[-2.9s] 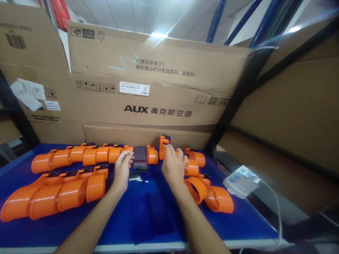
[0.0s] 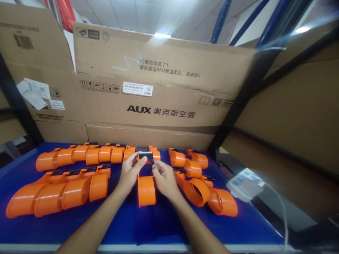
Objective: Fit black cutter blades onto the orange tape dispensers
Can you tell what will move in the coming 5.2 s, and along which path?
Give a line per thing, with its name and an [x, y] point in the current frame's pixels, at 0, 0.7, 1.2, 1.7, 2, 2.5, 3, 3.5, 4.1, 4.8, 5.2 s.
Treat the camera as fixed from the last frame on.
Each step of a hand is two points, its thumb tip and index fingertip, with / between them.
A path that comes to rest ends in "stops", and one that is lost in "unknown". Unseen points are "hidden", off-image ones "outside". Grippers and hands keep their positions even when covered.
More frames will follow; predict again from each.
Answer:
orange tape dispenser: [146, 183] [142, 178] [138, 173] [140, 181] [143, 185] [143, 187] [145, 187] [144, 189] stops
black blade cover: [146, 155] [144, 148] [142, 142] [143, 148] [146, 152] [148, 156] [148, 158] [145, 159] stops
right hand: [152, 164]/[149, 167] [147, 166]/[148, 162] [133, 185]/[134, 186] [130, 197]/[131, 196] [131, 201]/[131, 198] [152, 166]/[153, 155] [153, 166]/[153, 154] [152, 166]/[150, 157] [154, 169]/[150, 154] [154, 170]/[149, 156] [153, 168]/[151, 160]

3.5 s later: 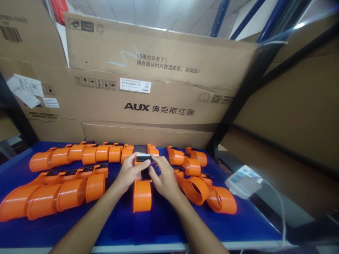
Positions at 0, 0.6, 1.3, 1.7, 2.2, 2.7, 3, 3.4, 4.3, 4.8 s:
orange tape dispenser: [142, 188] [142, 188] [142, 189] [143, 190] [143, 191] [128, 176] [130, 177] [136, 179] [135, 184] [132, 179]
black blade cover: [144, 158] [142, 157] [141, 157] [142, 159] [143, 159] [129, 149] [130, 149] [132, 151] [149, 158] [149, 169]
translucent blue plastic flap: hidden hidden hidden [150, 164] [150, 164] [153, 168] [146, 170] hidden hidden hidden
left hand: [150, 161]/[147, 158] [147, 158]/[145, 159] [147, 158]/[145, 158] [148, 160]/[147, 161] [148, 160]/[147, 160] [130, 147]/[134, 150] [130, 147]/[135, 151] [136, 150]/[135, 152] [132, 147]/[138, 163] [125, 146]/[133, 151]
right hand: [151, 165]/[148, 155] [153, 168]/[148, 153] [152, 169]/[148, 154] [151, 167]/[149, 159] [153, 166]/[149, 160] [152, 165]/[151, 169] [148, 170]/[145, 168] [147, 168]/[143, 167] [154, 161]/[153, 156] [153, 170]/[151, 166]

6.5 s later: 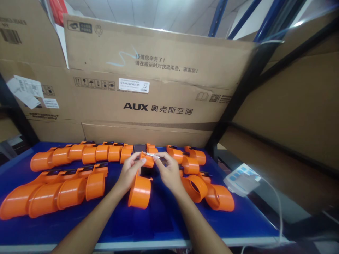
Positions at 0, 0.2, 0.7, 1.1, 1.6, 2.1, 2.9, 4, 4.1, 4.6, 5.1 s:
orange tape dispenser: [140, 184] [137, 182] [122, 170] [127, 169] [134, 159] [157, 146] [162, 153] stops
orange tape dispenser: [194, 188] [194, 188] [194, 188] [194, 188] [194, 188] [194, 188] [194, 188] [180, 185] [178, 176] [145, 167] [144, 177]
black blade cover: hidden hidden hidden hidden hidden hidden hidden hidden [172, 161] [139, 145] [142, 149]
thin metal cutter blade: [150, 155] [153, 154] [140, 178] [139, 178] [139, 179] [139, 179] [139, 179] [139, 179] [139, 179] hidden hidden
left hand: [146, 157]/[146, 154] [142, 154]/[143, 154] [124, 143]/[128, 149] [127, 144]/[132, 149] [125, 146]/[122, 145] [129, 147]/[126, 143] [131, 149]/[130, 146] [140, 154]/[140, 152] [142, 156]/[143, 154] [140, 153]/[140, 152] [140, 152]/[142, 153]
right hand: [154, 156]/[153, 156] [156, 155]/[155, 156] [145, 170]/[144, 171] [146, 166]/[143, 165] [146, 170]/[146, 153] [163, 156]/[166, 143] [162, 155]/[164, 146] [186, 175]/[186, 175] [184, 170]/[182, 170] [149, 159]/[149, 153] [148, 159]/[148, 158]

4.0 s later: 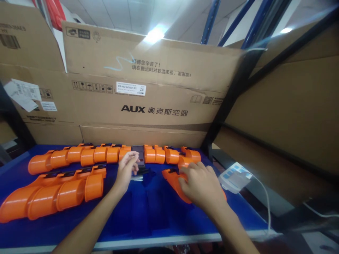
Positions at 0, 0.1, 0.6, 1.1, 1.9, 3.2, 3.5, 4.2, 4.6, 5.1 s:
orange tape dispenser: [176, 183] [174, 175] [142, 167] [141, 177] [142, 179] hidden [131, 176] [144, 182] [145, 187] [142, 184]
black blade cover: hidden [168, 161] [137, 146] [139, 150] [141, 152] hidden [134, 150] [144, 156] [142, 159] [138, 157]
translucent blue plastic flap: hidden hidden [141, 155] [142, 161] [145, 160] hidden [140, 152] [152, 158] [151, 164] hidden
right hand: [182, 174]/[182, 174] [179, 170]/[178, 169] [146, 159]/[146, 153] [146, 159]/[146, 159] [148, 163]/[146, 163] [158, 177]/[156, 178] [157, 184]/[157, 183] [149, 163]/[149, 152] [150, 166]/[147, 155] [149, 167]/[145, 153]

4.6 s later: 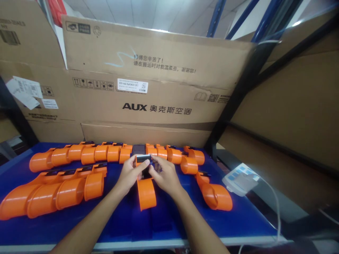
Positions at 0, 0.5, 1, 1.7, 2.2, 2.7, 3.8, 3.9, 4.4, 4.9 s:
orange tape dispenser: [146, 187] [143, 184] [143, 186] [138, 185] [139, 186] [142, 187] [132, 180] [134, 181] [141, 188] [143, 190]
black blade cover: [143, 159] [139, 156] [140, 157] [140, 156] [140, 157] [142, 159] [145, 172] [146, 173] stops
thin metal cutter blade: hidden hidden hidden hidden hidden hidden [134, 151] [135, 151] [144, 157] [146, 159]
translucent blue plastic flap: [152, 164] hidden hidden [165, 155] [157, 166] hidden hidden hidden hidden hidden
left hand: [149, 160]/[147, 160] [144, 156]/[143, 158] [145, 157]/[142, 161] [140, 153]/[138, 160] [141, 154]/[138, 160] [143, 155]/[142, 160] [128, 146]/[133, 159] [130, 147]/[134, 161] [140, 152]/[140, 159] [145, 158]/[145, 161]
right hand: [151, 165]/[149, 154] [150, 166]/[146, 152] [150, 168]/[146, 154] [166, 153]/[163, 158] [154, 167]/[154, 168] [156, 158]/[155, 158] [150, 174]/[148, 170] [150, 175]/[148, 171] [149, 162]/[148, 159] [150, 159]/[150, 161]

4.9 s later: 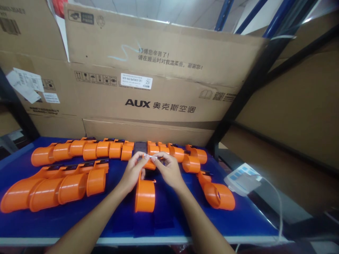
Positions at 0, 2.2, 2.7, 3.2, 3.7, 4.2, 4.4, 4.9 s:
orange tape dispenser: [145, 188] [151, 171] [185, 185] [189, 192] stops
orange tape dispenser: [176, 153] [176, 153] [176, 153] [176, 153] [176, 153] [175, 152] [176, 148] [133, 159]
thin metal cutter blade: [149, 157] hidden [146, 168] [146, 168] [146, 168] [146, 168] [146, 168] hidden
left hand: [148, 156]/[147, 159] [137, 148]/[138, 151] [138, 148]/[140, 152] [139, 149]/[141, 152] [139, 149]/[141, 152] [141, 150]/[143, 153] [141, 150]/[144, 153] [131, 144]/[137, 144]
right hand: [153, 157]/[153, 159] [150, 171]/[148, 163] [180, 177]/[186, 180] [181, 165]/[188, 165] [181, 163]/[171, 144] [179, 157]/[175, 146] [180, 154]/[177, 142] [144, 168]/[135, 152]

